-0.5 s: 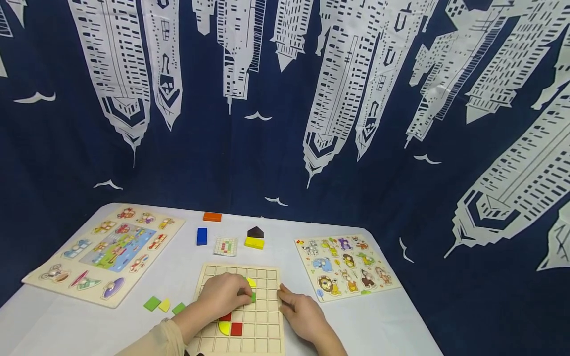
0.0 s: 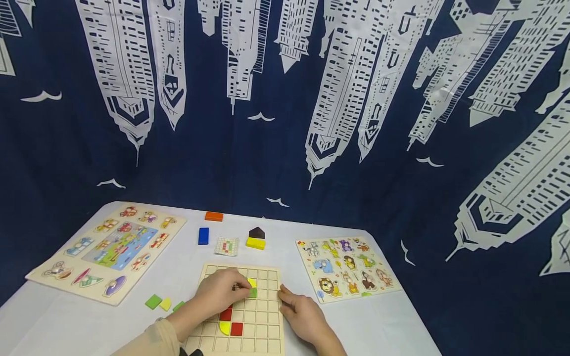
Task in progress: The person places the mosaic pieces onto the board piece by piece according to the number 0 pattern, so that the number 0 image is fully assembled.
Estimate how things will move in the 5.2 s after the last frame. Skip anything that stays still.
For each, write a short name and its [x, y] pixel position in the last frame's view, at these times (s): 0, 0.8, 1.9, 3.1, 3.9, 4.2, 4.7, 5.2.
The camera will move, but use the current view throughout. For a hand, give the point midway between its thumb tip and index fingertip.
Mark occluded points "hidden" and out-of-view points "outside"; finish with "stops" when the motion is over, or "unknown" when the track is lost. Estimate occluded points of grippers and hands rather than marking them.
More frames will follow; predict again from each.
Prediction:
green square mosaic tile: [154, 302] [154, 299] [241, 308] [250, 304] stops
green square mosaic tile: [180, 308] [180, 308] [180, 308] [180, 308] [183, 305] [184, 299] [230, 322] [248, 318]
left hand: [255, 292] [164, 300] [247, 309] [178, 290] [192, 307] [193, 301] [238, 324] [254, 321]

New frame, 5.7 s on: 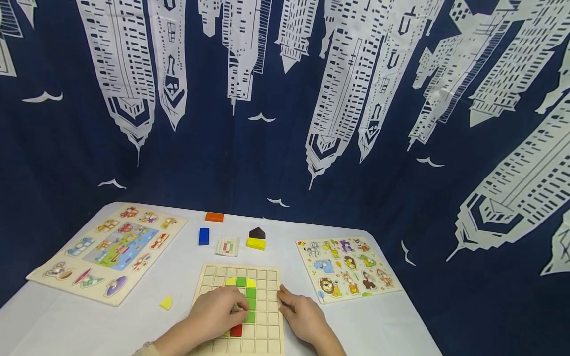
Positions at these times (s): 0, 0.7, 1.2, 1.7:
yellow quarter-circle mosaic tile: [167, 303] [167, 302] [185, 303] [247, 335]
left hand: [253, 313] [178, 301] [196, 306] [252, 340]

